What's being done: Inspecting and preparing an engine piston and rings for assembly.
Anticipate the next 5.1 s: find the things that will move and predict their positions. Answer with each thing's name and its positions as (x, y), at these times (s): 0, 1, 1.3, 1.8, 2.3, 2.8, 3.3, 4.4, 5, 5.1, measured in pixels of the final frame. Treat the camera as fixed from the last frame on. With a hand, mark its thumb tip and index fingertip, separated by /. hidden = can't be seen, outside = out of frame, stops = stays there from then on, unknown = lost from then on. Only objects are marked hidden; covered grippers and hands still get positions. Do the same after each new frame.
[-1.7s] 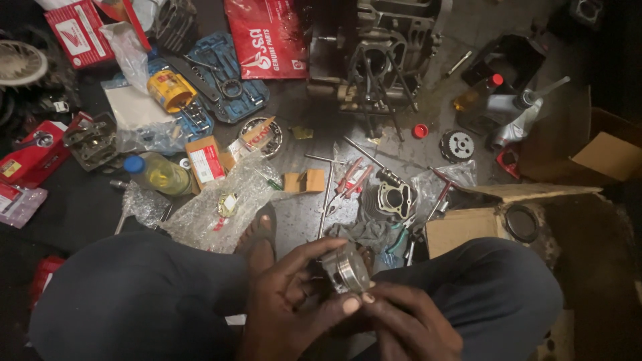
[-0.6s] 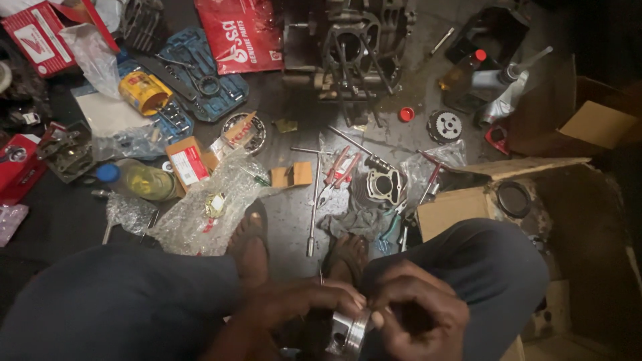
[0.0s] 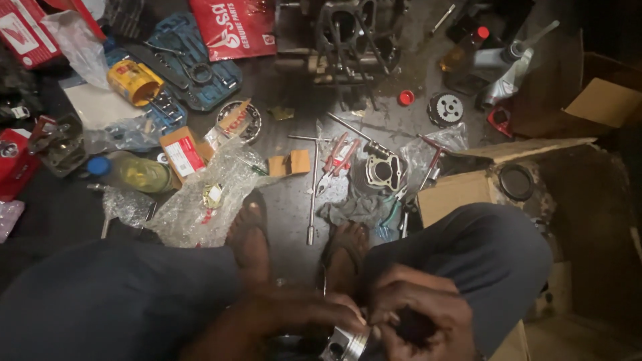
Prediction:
silver engine piston: (345, 345) (355, 346) (352, 343) (348, 348) (355, 357) stops
thin metal piston ring: (325, 287) (340, 298) (339, 296) (339, 316) hidden hidden hidden hidden hidden hidden
left hand: outside/(350, 327) outside/(363, 316) outside/(357, 305) outside/(357, 303) outside/(356, 323) outside/(358, 328) outside/(359, 326) outside/(364, 323) stops
right hand: (378, 313)/(379, 311) (382, 327)/(380, 319) (379, 328)/(380, 318) (381, 348)/(382, 331) (373, 356)/(377, 338) (372, 350)/(375, 339) (370, 353)/(375, 337) (375, 348)/(379, 337) stops

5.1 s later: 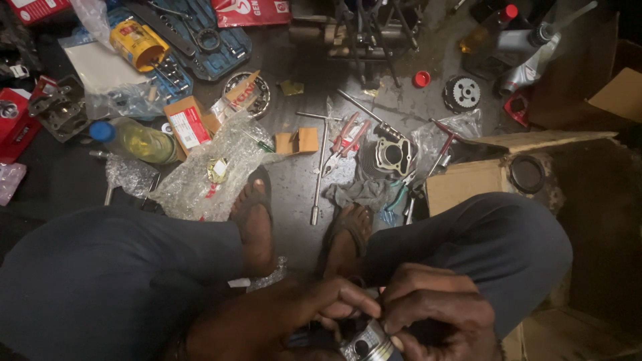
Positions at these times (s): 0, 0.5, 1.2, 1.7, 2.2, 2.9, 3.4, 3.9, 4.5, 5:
silver engine piston: (366, 342) (367, 339) (365, 300) (377, 284) (361, 274) (354, 264) (354, 262) (352, 263) (352, 264) (359, 267)
left hand: (342, 358)/(374, 305) (338, 354)/(372, 303) (350, 320)/(345, 300) (348, 312)/(357, 246) (354, 296)/(361, 253) (356, 286)/(350, 234) (355, 284)/(350, 233) (352, 280)/(345, 237) (340, 261)/(344, 236) (338, 257)/(349, 247)
right hand: (389, 337)/(389, 324) (388, 330)/(392, 316) (374, 332)/(395, 272) (372, 315)/(410, 264) (377, 309)/(382, 254) (376, 294)/(366, 250) (376, 290)/(366, 256) (365, 289)/(359, 253) (369, 293)/(362, 236) (358, 298)/(366, 241)

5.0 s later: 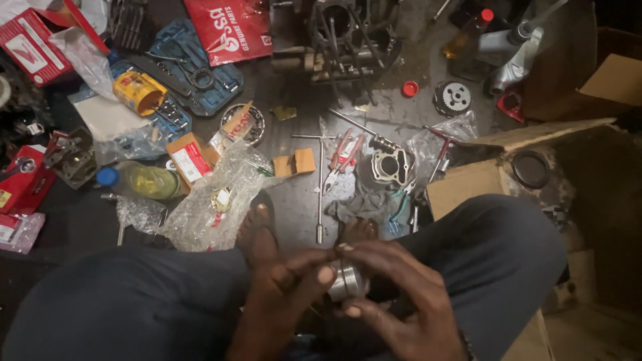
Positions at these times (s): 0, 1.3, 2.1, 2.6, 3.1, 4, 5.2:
left hand: (327, 272)/(340, 261) (327, 286)/(343, 281) (346, 322)/(341, 263) (343, 315)/(336, 258) (349, 313)/(333, 253) (348, 307)/(337, 252) (325, 286)/(338, 293)
right hand: (344, 311)/(347, 255) (340, 318)/(359, 255) (350, 310)/(370, 255) (360, 309)/(375, 251) (368, 297)/(373, 249) (362, 288)/(365, 258) (366, 285)/(372, 276)

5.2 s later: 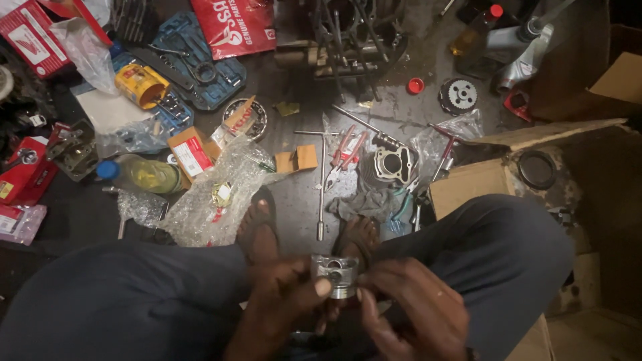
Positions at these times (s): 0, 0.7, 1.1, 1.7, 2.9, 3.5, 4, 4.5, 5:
silver engine piston: (335, 277) (344, 275) (338, 274) (336, 270) (332, 295) (342, 288) (344, 279) stops
left hand: (322, 283)/(335, 290) (329, 279)/(341, 293) (327, 279)/(338, 290) (339, 290)/(340, 287) (317, 304)/(351, 279) (336, 315)/(354, 269) (340, 304)/(341, 266) (347, 312)/(341, 264) (349, 324)/(336, 264)
right hand: (363, 283)/(369, 273) (369, 281)/(376, 271) (367, 286)/(372, 274) (361, 287)/(368, 273) (364, 311)/(371, 288) (378, 302)/(384, 285) (369, 301)/(377, 286) (353, 311)/(366, 256) (365, 307)/(370, 257)

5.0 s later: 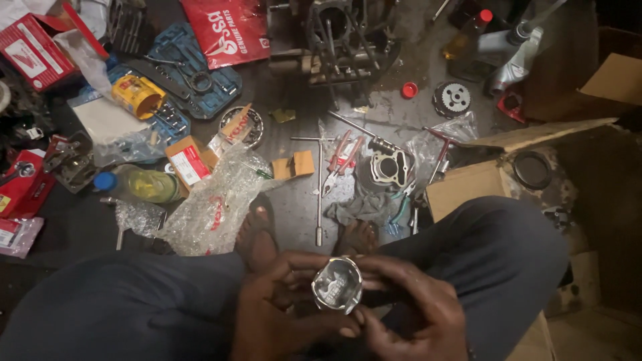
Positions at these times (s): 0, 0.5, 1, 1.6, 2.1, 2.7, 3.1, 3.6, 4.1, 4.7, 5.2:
silver engine piston: (337, 285) (335, 277) (329, 269) (333, 278) (332, 274) (336, 295) (341, 293) (342, 277) (344, 267) (326, 269) (335, 270)
thin metal piston ring: hidden hidden hidden hidden hidden hidden (337, 338) (339, 320) (314, 285) (283, 242) (288, 243)
left hand: (345, 325)/(332, 266) (341, 308)/(329, 259) (331, 293)/(326, 252) (329, 279)/(332, 291) (312, 265)/(329, 281) (316, 288)/(347, 296) (314, 294)/(354, 291) (318, 274)/(345, 283) (330, 292)/(343, 247) (320, 301)/(327, 243) (323, 293)/(329, 242)
right hand: (360, 308)/(364, 258) (361, 296)/(371, 261) (350, 294)/(355, 283) (337, 301)/(348, 297) (340, 297)/(350, 288) (358, 303)/(372, 296) (369, 300)/(379, 287) (369, 278)/(375, 271) (369, 283)/(363, 275) (422, 254)/(418, 247) (332, 301)/(353, 242)

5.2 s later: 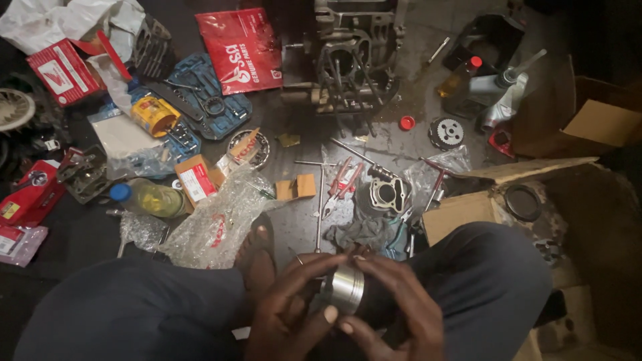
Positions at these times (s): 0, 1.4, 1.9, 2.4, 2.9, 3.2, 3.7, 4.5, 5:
silver engine piston: (344, 288) (339, 282) (338, 281) (339, 288) (345, 293) (348, 304) (349, 301) (347, 303) (350, 307)
thin metal piston ring: (299, 261) hidden hidden hidden hidden (302, 263) (304, 264) (306, 267) (308, 270)
left hand: (331, 310)/(338, 261) (334, 308)/(335, 267) (328, 297)/(330, 267) (334, 314)/(337, 266) (345, 326)/(332, 268) (349, 335)/(337, 277) (346, 332)/(340, 276) (341, 329)/(336, 278) (341, 331)/(340, 282)
right hand: (341, 318)/(362, 261) (390, 282)/(390, 267) (335, 317)/(359, 253) (339, 316)/(358, 269) (359, 316)/(368, 262) (367, 309)/(371, 270) (369, 309)/(372, 265) (374, 320)/(371, 266) (380, 318)/(375, 268)

